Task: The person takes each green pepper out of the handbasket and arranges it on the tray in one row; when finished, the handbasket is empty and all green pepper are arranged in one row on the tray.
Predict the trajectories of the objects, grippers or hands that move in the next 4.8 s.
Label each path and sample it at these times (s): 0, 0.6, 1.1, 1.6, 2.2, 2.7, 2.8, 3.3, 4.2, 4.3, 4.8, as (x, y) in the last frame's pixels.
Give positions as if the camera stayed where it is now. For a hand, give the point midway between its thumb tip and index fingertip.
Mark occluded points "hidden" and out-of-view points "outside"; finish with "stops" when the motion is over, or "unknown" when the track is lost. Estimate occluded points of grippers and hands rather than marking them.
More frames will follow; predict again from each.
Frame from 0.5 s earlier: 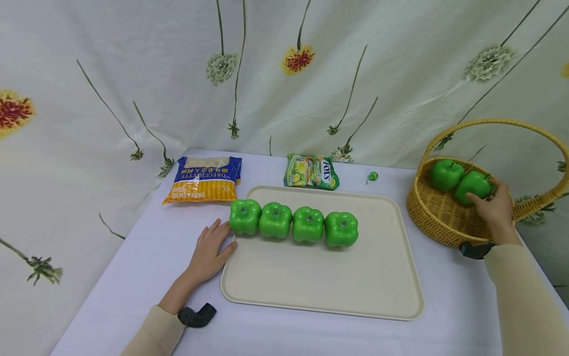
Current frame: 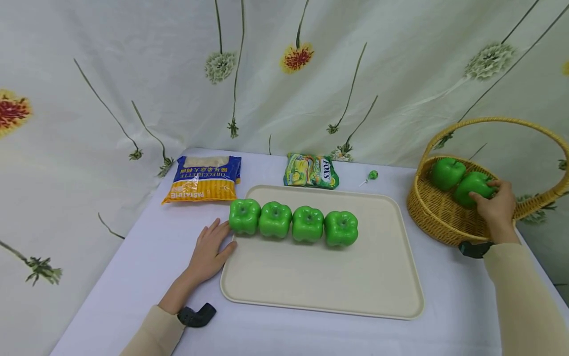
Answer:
green bell pepper: (475, 189) (478, 187) (484, 181) (456, 187) (391, 220) (378, 228) (376, 230) stops
right hand: (472, 188) (476, 186) (483, 183) (453, 193) (388, 227) (374, 235) (373, 236) (369, 236) (435, 194) (452, 183) (479, 150)

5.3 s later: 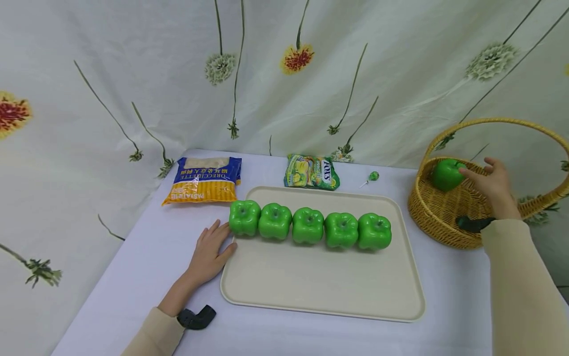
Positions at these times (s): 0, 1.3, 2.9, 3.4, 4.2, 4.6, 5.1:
green bell pepper: (448, 175) hidden hidden (463, 168) (478, 206) (444, 223) (414, 231)

